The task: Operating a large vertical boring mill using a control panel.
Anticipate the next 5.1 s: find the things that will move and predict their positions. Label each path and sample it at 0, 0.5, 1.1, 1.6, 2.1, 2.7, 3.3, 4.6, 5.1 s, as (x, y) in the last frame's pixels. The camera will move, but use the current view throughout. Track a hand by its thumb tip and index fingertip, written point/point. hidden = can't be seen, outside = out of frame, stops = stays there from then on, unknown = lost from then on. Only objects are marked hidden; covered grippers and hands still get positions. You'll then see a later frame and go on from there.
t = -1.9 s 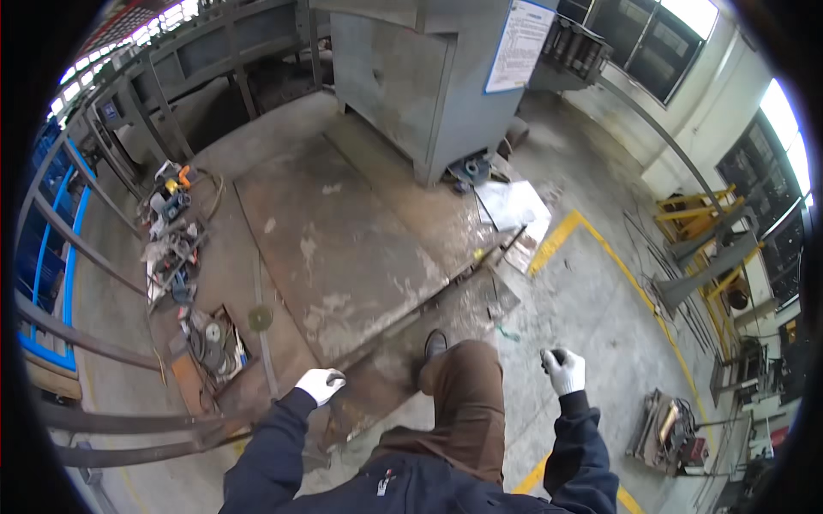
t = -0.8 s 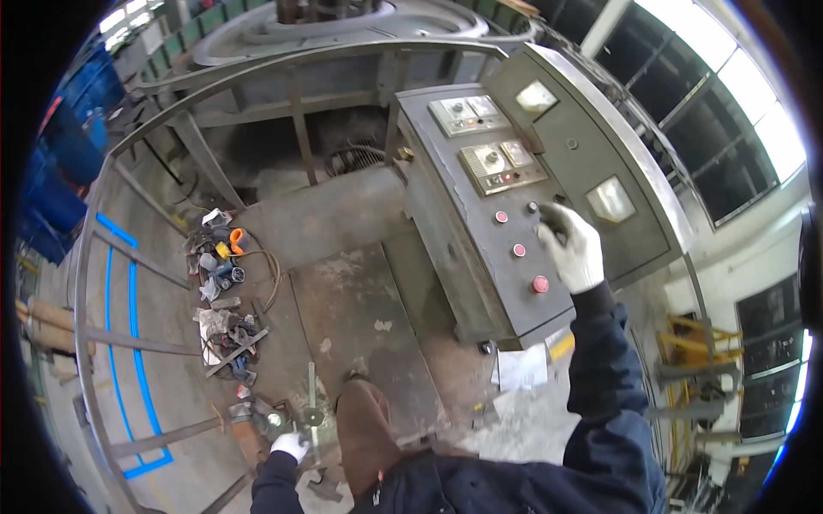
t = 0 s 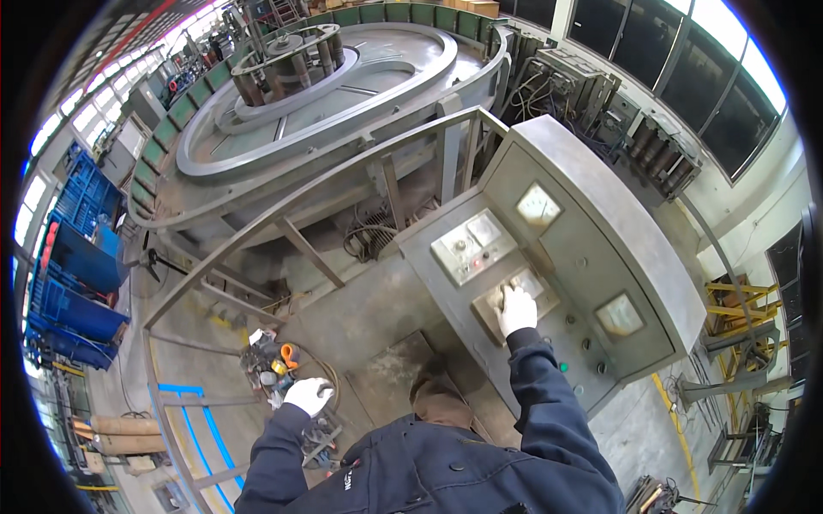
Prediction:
black rotary knob on brass-colored dial: (505, 294) (505, 305) (510, 314) (506, 310) (506, 312) stops
left hand: (331, 392)/(329, 388) (425, 254)/(425, 246) (453, 256)/(461, 244) (457, 263)/(464, 253) (462, 255)/(463, 255) stops
right hand: (498, 308)/(506, 290) (505, 311)/(507, 307) (509, 319)/(513, 310) (504, 316)/(511, 307) (502, 316)/(510, 310) (502, 314)/(511, 311) stops

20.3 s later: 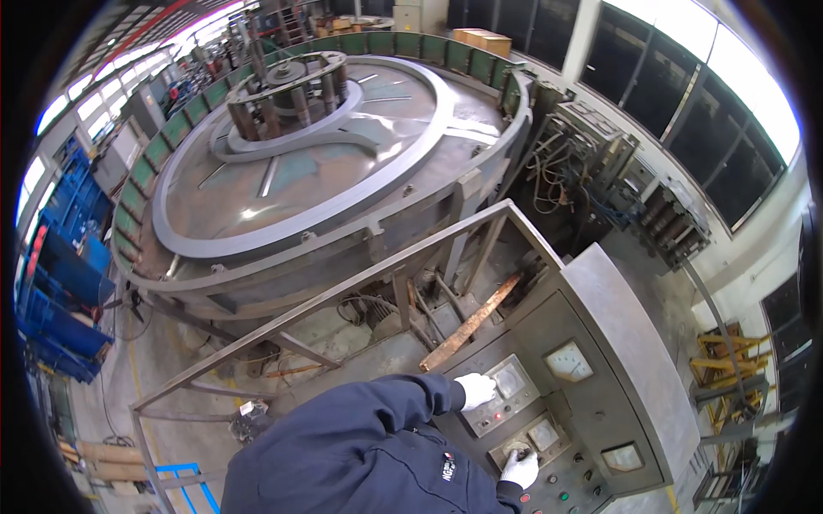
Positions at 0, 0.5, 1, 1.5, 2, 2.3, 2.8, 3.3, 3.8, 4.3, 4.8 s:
left hand: (491, 397)/(487, 394) (492, 398)/(489, 394) (488, 399)/(487, 396) (488, 398)/(486, 396) (492, 397)/(487, 395) (492, 397)/(488, 395) (495, 398)/(489, 394) (494, 399)/(489, 394) (485, 400)/(485, 398) (471, 397)/(487, 388) (479, 405)/(478, 398)

